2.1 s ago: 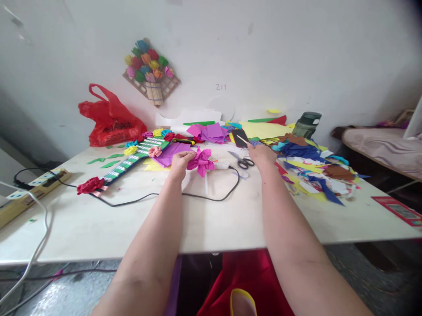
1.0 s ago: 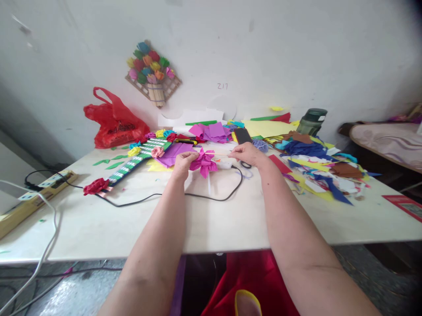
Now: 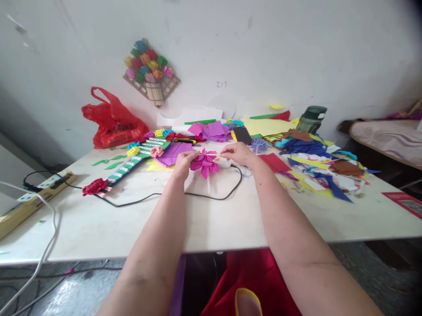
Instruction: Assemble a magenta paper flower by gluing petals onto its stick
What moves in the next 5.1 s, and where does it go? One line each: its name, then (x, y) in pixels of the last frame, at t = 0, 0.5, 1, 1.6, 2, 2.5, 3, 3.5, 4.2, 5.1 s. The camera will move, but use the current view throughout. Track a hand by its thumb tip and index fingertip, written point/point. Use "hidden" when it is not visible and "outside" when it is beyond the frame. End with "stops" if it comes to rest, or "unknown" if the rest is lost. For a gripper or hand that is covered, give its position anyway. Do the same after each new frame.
left hand: (200, 152)/(199, 156) (203, 152)/(201, 159) (206, 153)/(202, 161) (206, 152)/(200, 162) (205, 153)/(200, 161) (205, 153)/(203, 158) (205, 154)/(204, 155) (201, 156)/(204, 153) (200, 159)/(204, 151) (203, 160)/(204, 151)
right hand: (220, 156)/(220, 157) (214, 154)/(210, 151) (209, 156)/(208, 156) (211, 155)/(209, 157) (211, 155)/(210, 158) (211, 154)/(208, 156) (210, 154)/(207, 155) (211, 153)/(207, 155) (212, 151)/(208, 153) (213, 154)/(209, 156)

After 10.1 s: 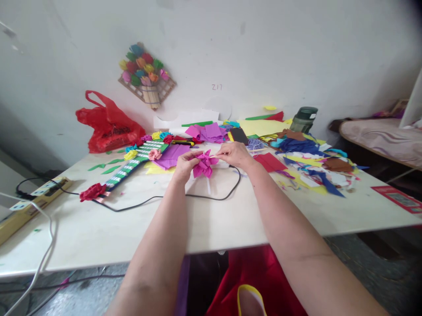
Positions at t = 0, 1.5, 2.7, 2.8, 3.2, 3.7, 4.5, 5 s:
magenta paper flower: (204, 163) (204, 163) (208, 160) (209, 160) (210, 163) (212, 164) (211, 155) (211, 160)
thin white stick: (215, 155) (215, 157) (221, 145) (221, 144) (218, 144) (217, 143) (226, 142) (222, 144)
left hand: (202, 160)/(203, 152) (202, 159)/(202, 153) (203, 159)/(203, 150) (203, 159)/(204, 150) (205, 158)/(207, 154) (203, 156)/(208, 157) (197, 153)/(204, 149) (196, 153)/(205, 149)
right hand: (216, 156)/(215, 157) (217, 156)/(219, 159) (216, 154)/(222, 156) (217, 153)/(223, 155) (215, 152)/(217, 154) (214, 152)/(213, 152) (220, 150)/(222, 152) (218, 152)/(220, 153)

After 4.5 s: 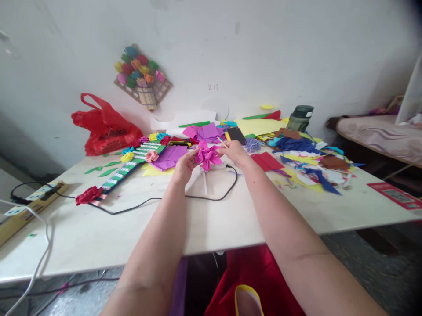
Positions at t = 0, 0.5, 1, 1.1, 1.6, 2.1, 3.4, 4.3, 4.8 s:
magenta paper flower: (208, 155) (208, 161) (206, 165) stops
thin white stick: (222, 142) (218, 144) (216, 148) (215, 150) (207, 152) (205, 153) (207, 156) (214, 149) (215, 153)
left hand: (193, 154)/(200, 150) (193, 154)/(201, 150) (195, 156)/(203, 155) (195, 156)/(202, 156) (202, 159)/(202, 153) (203, 161)/(202, 156) (202, 160)/(199, 166) stops
right hand: (216, 151)/(219, 152) (215, 153)/(216, 153) (212, 157)/(215, 157) (212, 158)/(215, 158) (209, 158)/(205, 154) (208, 158)/(203, 153) (206, 158)/(206, 158) (209, 150)/(209, 155) (209, 152)/(206, 152)

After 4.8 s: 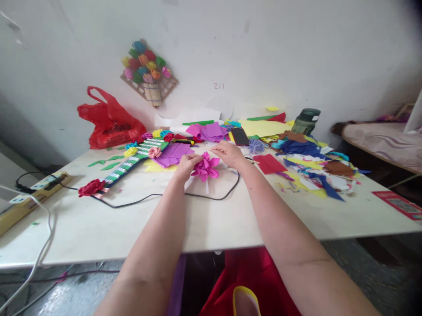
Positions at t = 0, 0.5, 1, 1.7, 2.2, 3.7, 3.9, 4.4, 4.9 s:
thin white stick: (218, 152) (216, 152) (214, 153) (210, 155) stops
right hand: (212, 151)/(209, 151) (212, 153)/(207, 151) (213, 155)/(205, 153) (209, 157)/(202, 155) (209, 159)/(203, 157) stops

